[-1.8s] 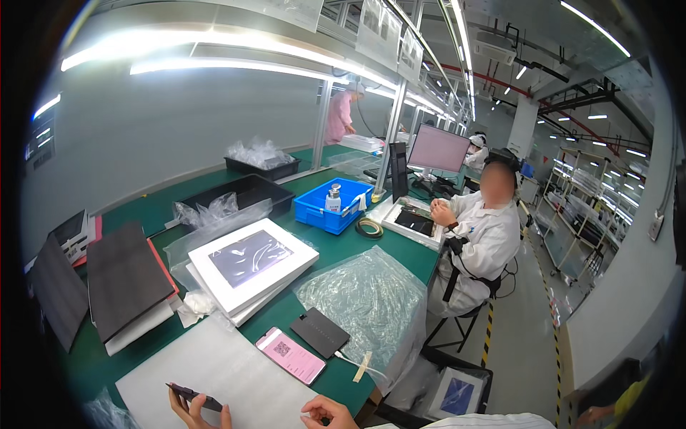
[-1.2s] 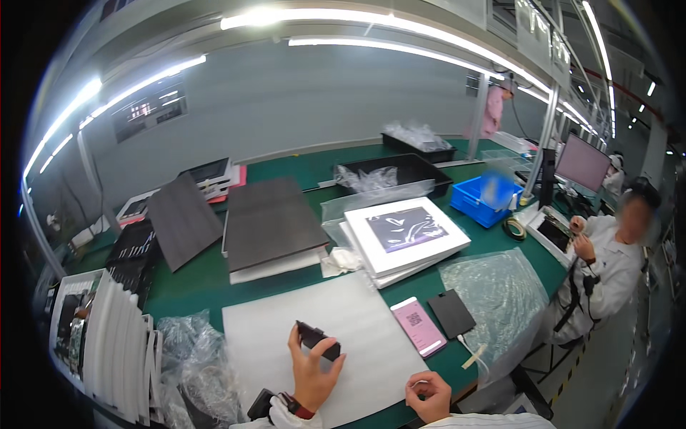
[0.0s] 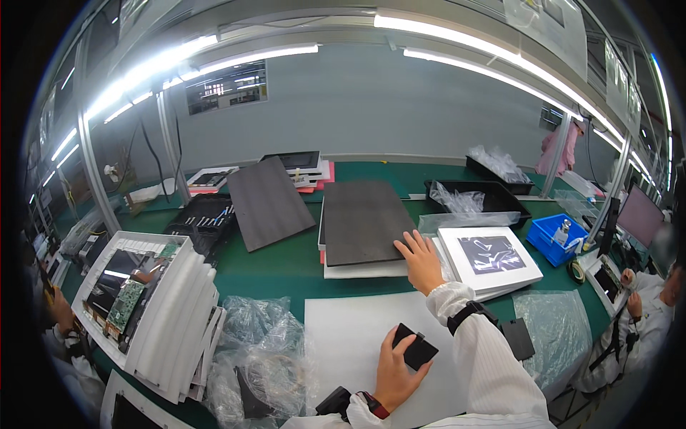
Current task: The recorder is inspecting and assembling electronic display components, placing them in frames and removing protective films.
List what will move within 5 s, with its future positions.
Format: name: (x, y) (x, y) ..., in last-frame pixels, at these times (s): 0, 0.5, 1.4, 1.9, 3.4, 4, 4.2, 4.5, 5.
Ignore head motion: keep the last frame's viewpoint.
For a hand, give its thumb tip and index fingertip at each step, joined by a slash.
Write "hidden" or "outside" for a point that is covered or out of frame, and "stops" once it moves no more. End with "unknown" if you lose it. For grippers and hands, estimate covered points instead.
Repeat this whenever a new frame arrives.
small black plastic cover: (415, 346) (416, 348) hidden hidden (421, 347) (381, 344) (361, 349) (306, 339) (310, 366)
dark gray foam sheet: (367, 221) (395, 168) (268, 224) (265, 253) stops
white display frame with black back: (367, 269) (367, 269) (367, 269) (367, 269) (363, 214) (391, 214) (404, 248) (411, 302) (399, 367)
left hand: (430, 361)/(410, 334) (432, 361)/(411, 336) (434, 361)/(419, 337) (436, 361)/(419, 335) (439, 359)/(419, 338) (393, 361)/(395, 332) (371, 364)/(368, 340) (332, 348)/(318, 333) outside/(380, 413)
right hand: (413, 259)/(399, 242) (440, 216)/(438, 201) (300, 251)/(291, 233) (280, 296)/(277, 283) (403, 219)/(402, 222) (458, 241)/(454, 235) (489, 296)/(482, 281) (499, 361)/(491, 338) (467, 421)/(465, 401)

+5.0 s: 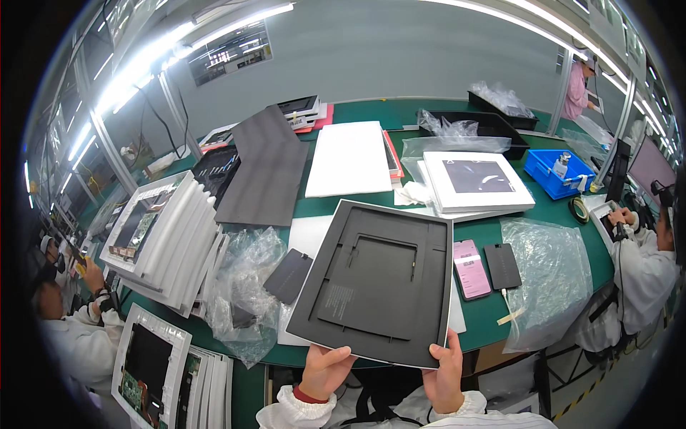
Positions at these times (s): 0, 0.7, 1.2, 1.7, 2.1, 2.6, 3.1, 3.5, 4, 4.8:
white display frame with black back: (377, 283) (369, 291) (373, 290) (387, 293) (388, 288) (395, 285) (389, 285) (387, 287) (376, 291) (374, 291)
left hand: (348, 352)/(345, 321) (344, 357)/(340, 327) (362, 380)/(364, 372) (368, 361)/(362, 357) (368, 361)/(364, 360) (371, 363)/(368, 362) (372, 368)/(373, 362) (374, 372)/(372, 362) (381, 386)/(380, 375) (311, 336)/(303, 322)
right hand: (436, 346)/(439, 325) (402, 367)/(406, 348) (401, 367)/(406, 347) (391, 364)/(397, 345) (392, 348)/(394, 341) (386, 355)/(393, 346) (385, 347)/(388, 337) (388, 351)/(390, 340) (397, 369)/(407, 355) (400, 376)/(405, 353)

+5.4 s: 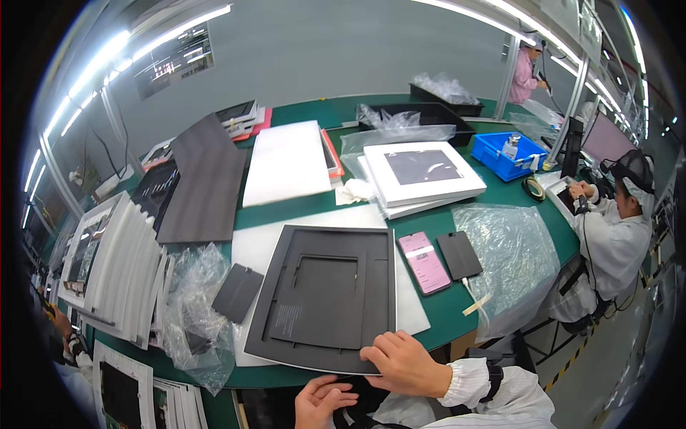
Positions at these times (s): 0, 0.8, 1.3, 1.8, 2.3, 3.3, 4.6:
small black plastic cover: (237, 293) (237, 293) (237, 293) (241, 285) (183, 280) (347, 292) (348, 299)
white display frame with black back: (325, 297) (301, 284) (373, 308) (382, 299) (334, 306) stops
left hand: (336, 383)/(340, 374) (273, 351)/(280, 331) (277, 349)/(287, 332) (246, 307)/(224, 269) (197, 289)/(159, 264) (343, 281)/(343, 262) (354, 308)/(345, 283)
right hand: (374, 375)/(366, 355) (401, 317)/(411, 291) (455, 335)/(437, 318) (452, 340)/(441, 325) (373, 346)/(369, 336) (383, 371)/(374, 371) (373, 291)/(355, 278)

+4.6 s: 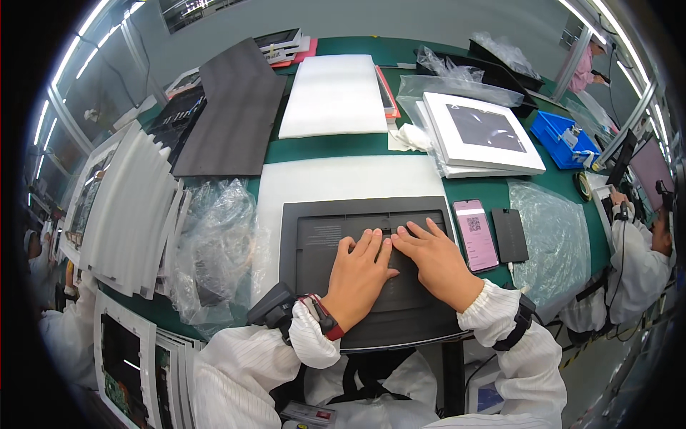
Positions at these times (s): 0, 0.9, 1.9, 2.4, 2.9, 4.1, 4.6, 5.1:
small black plastic cover: (390, 263) (389, 258) (376, 258) hidden hidden hidden hidden hidden
white display frame with black back: (373, 271) (373, 271) (372, 266) (371, 156) (364, 195) (365, 248) stops
clear protective film: hidden hidden hidden (371, 161) (363, 192) (365, 247) stops
left hand: (392, 272)/(388, 242) (384, 260)/(379, 235) (285, 281)/(291, 244) (285, 174)/(278, 155) (255, 205)/(259, 190) unknown
right hand: (416, 256)/(400, 237) (405, 243)/(394, 224) (418, 319)/(419, 312) (460, 160)/(479, 137) (461, 183)/(456, 177) (435, 312)/(449, 292) (450, 311)/(458, 303) (448, 308)/(458, 301)

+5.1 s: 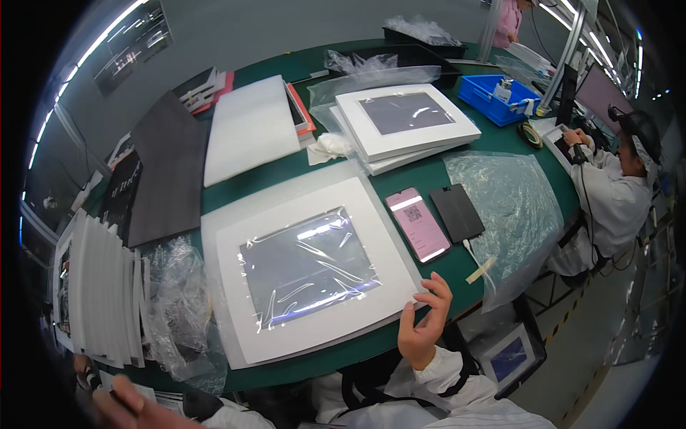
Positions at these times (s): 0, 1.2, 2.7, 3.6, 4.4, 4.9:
right hand: (411, 305)/(417, 297) (429, 303)/(440, 295) (424, 308)/(432, 301) (413, 310)/(417, 309) (393, 307)/(399, 301) (375, 317)/(393, 301)

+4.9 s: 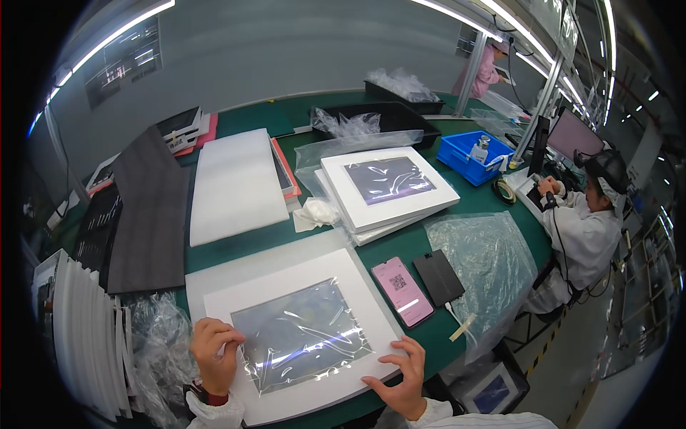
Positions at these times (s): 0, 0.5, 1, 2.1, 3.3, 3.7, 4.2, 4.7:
clear protective film: (304, 337) (319, 338) (321, 352) (117, 241) (211, 329) (197, 325) (212, 314) (201, 313)
left hand: (238, 339)/(238, 338) (291, 381)/(292, 379) (310, 418)/(309, 413) (103, 221)/(98, 214) (222, 377)/(226, 363) outside outside outside
right hand: (365, 377)/(382, 362) (363, 380)/(380, 368) (363, 376)/(378, 364) (361, 368)/(372, 358) (367, 373)/(378, 364) (372, 391)/(366, 369) (363, 425)/(363, 416) outside/(381, 422)

